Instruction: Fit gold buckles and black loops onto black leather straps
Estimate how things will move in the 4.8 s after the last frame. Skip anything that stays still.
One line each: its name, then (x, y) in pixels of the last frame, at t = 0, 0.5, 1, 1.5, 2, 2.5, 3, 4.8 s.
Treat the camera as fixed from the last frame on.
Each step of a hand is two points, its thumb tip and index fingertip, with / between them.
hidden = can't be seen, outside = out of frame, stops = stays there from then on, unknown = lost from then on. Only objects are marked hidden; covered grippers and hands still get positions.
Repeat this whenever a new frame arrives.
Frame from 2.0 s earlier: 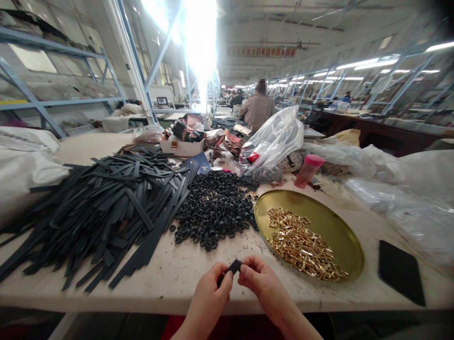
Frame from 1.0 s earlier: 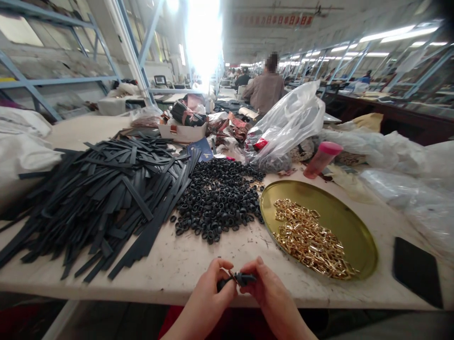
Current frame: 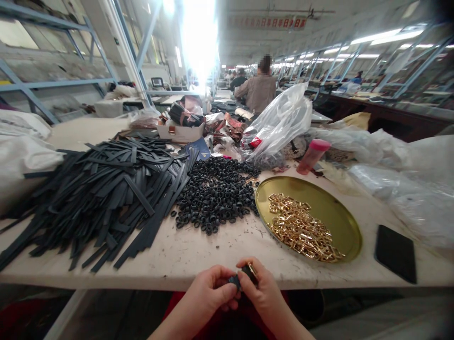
black leather strap: (233, 281) (240, 305) (211, 258) (213, 253) (219, 254) stops
black leather strap: hidden hidden hidden hidden (223, 248) (213, 268) (202, 246) (239, 262)
gold buckle: (249, 268) hidden hidden hidden (243, 241) stops
small black loop: hidden hidden hidden hidden hidden (244, 227) (246, 241) hidden
left hand: (240, 288)/(239, 282) (241, 306)/(244, 285) (192, 228)/(195, 224) (162, 211)/(161, 213) (221, 264)/(221, 255) (211, 252)/(208, 251) (209, 238)/(203, 242) unknown
right hand: (238, 272)/(241, 271) (248, 287)/(240, 294) (235, 248)/(235, 245) (239, 242)/(239, 237) (248, 220)/(246, 218) (243, 231)/(244, 232) (249, 241)/(248, 235) (239, 271)/(235, 257)

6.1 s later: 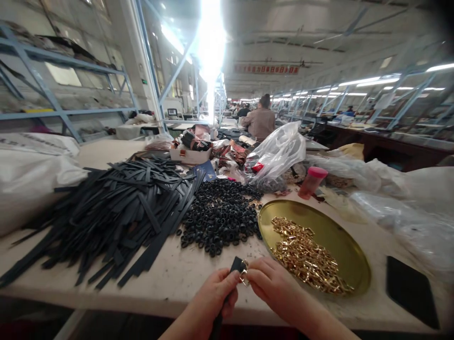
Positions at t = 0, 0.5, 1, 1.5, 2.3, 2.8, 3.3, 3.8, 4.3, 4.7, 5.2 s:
black leather strap: (227, 291) (222, 282) (228, 288) (231, 285) (235, 299) (228, 272) (228, 271) (223, 282) (222, 277) (223, 276) (226, 279)
gold buckle: (244, 274) (235, 279) (234, 280) (232, 281) (233, 295) hidden hidden hidden hidden hidden hidden
small black loop: hidden hidden hidden hidden hidden hidden hidden (252, 243) (241, 258) (236, 267) (236, 268)
left hand: (239, 270)/(241, 283) (233, 279)/(234, 286) (235, 285)/(238, 296) (236, 287)/(236, 298) (242, 301)/(232, 306) (235, 268)/(234, 275) (233, 270)/(231, 277) (228, 280)/(226, 286) (225, 276)/(224, 283) (226, 276)/(225, 288) (233, 276)/(234, 287)
right hand: (250, 275)/(245, 277) (239, 281)/(234, 272) (239, 277)/(237, 273) (235, 283)/(233, 279) (240, 298)/(238, 308) (255, 236)/(255, 241) (257, 236)/(253, 236) (256, 244)/(253, 242) (240, 253)/(239, 263) (239, 261)/(236, 261) (236, 265)/(233, 268)

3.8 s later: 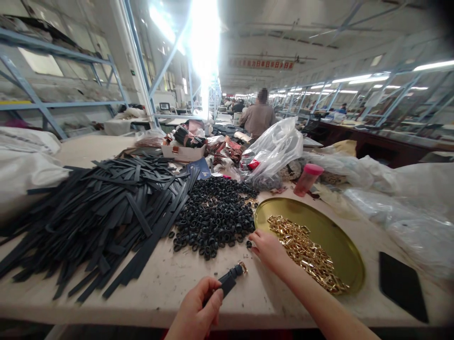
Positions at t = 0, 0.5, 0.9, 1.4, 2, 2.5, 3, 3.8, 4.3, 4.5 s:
black leather strap: (219, 291) (216, 289) (218, 285) (221, 284) (221, 286) (217, 319) (224, 325) (228, 311) (230, 330) (237, 337)
gold buckle: hidden hidden hidden hidden (226, 288) (224, 303) (238, 315) (243, 302) (250, 318) (253, 322)
small black loop: (249, 245) (238, 264) (232, 274) (232, 275) (232, 276) (231, 311) hidden hidden hidden hidden
left hand: (224, 289)/(222, 295) (221, 285)/(220, 293) (222, 285)/(221, 297) (229, 283)/(231, 295) (229, 291)/(231, 282) (226, 308)/(222, 304) (230, 319)/(228, 320) (231, 320)/(232, 306) (230, 339)/(236, 318) outside/(244, 323)
right hand: (252, 246)/(250, 244) (237, 258)/(236, 268) (236, 268)/(232, 266) (232, 271)/(229, 274) (235, 274)/(233, 274) (236, 307)/(228, 303) (236, 322)/(235, 323) (233, 304)/(236, 306) (237, 331)/(240, 323) (238, 333)/(243, 327)

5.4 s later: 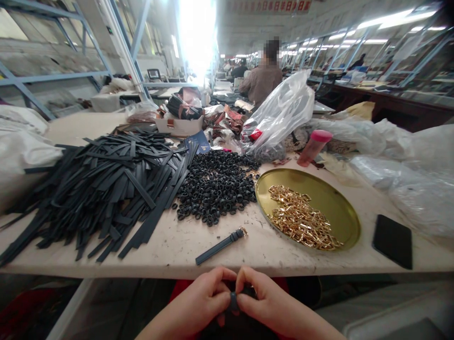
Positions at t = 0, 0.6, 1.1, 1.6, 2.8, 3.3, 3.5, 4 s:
black leather strap: (233, 302) (230, 263) (218, 235) (214, 249) (219, 242) stops
black leather strap: hidden hidden hidden (142, 209) (227, 237) (232, 246) (233, 253) (228, 251)
small black loop: hidden hidden hidden hidden (245, 225) (242, 236) (238, 250) hidden
left hand: (233, 302)/(241, 287) (229, 269)/(231, 263) (216, 238)/(219, 229) (138, 196)/(147, 198) (230, 241)/(232, 245) (231, 247)/(233, 258) (233, 254)/(232, 266) (235, 258)/(234, 256)
right hand: (239, 301)/(240, 299) (235, 257)/(229, 257) (225, 230)/(220, 231) (235, 228)/(231, 228) (247, 224)/(247, 227) (244, 234)/(240, 232) (240, 250)/(239, 247) (250, 243)/(247, 241)

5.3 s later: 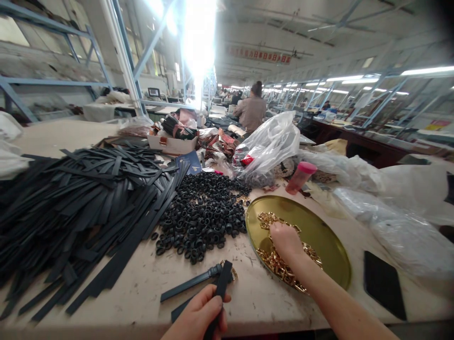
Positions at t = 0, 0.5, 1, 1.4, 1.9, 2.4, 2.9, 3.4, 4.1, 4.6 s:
black leather strap: (219, 295) (230, 292) (216, 283) (209, 289) (207, 289) (213, 319) (218, 339) (222, 334) (214, 317) (202, 285)
gold buckle: hidden hidden (243, 263) (221, 291) (220, 290) (224, 303) outside (217, 333) (214, 314) hidden
left hand: (226, 295)/(229, 301) (237, 293)/(239, 299) (224, 288)/(226, 287) (221, 296)/(222, 295) (219, 295)/(220, 293) (216, 325)/outside outside (228, 338)/outside (222, 322)/(208, 338) (207, 282)/(205, 292)
right hand: (276, 232)/(275, 233) (266, 238)/(268, 239) (248, 264)/(244, 267) (223, 298)/(214, 282) (217, 300)/(215, 281) (225, 306)/(225, 298) (227, 328)/outside (221, 329)/(221, 327) (218, 315)/(224, 321) (223, 244)/(220, 248)

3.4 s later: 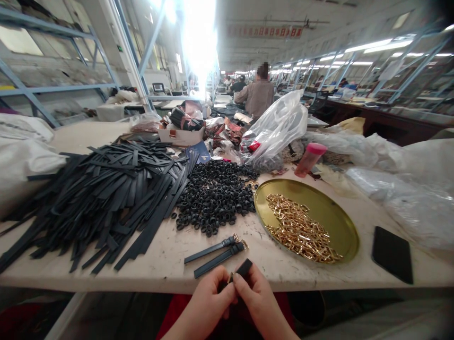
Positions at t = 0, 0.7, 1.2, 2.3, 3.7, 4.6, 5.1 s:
black leather strap: (235, 280) (228, 269) (217, 249) (224, 280) (232, 275) (212, 266) hidden
black leather strap: hidden hidden hidden hidden hidden (156, 217) (182, 255)
gold buckle: (231, 279) (228, 267) hidden hidden hidden hidden hidden
left hand: (240, 281)/(231, 293) (235, 272)/(224, 283) (221, 245)/(220, 255) (234, 278)/(228, 268) (231, 284)/(233, 279) (153, 229)/(151, 227) (195, 255)/(195, 261)
right hand: (234, 274)/(234, 276) (231, 267)/(236, 273) (234, 220)/(231, 223) (240, 273)/(232, 274) (234, 272)/(234, 278) (226, 241)/(224, 239) (222, 254)/(221, 262)

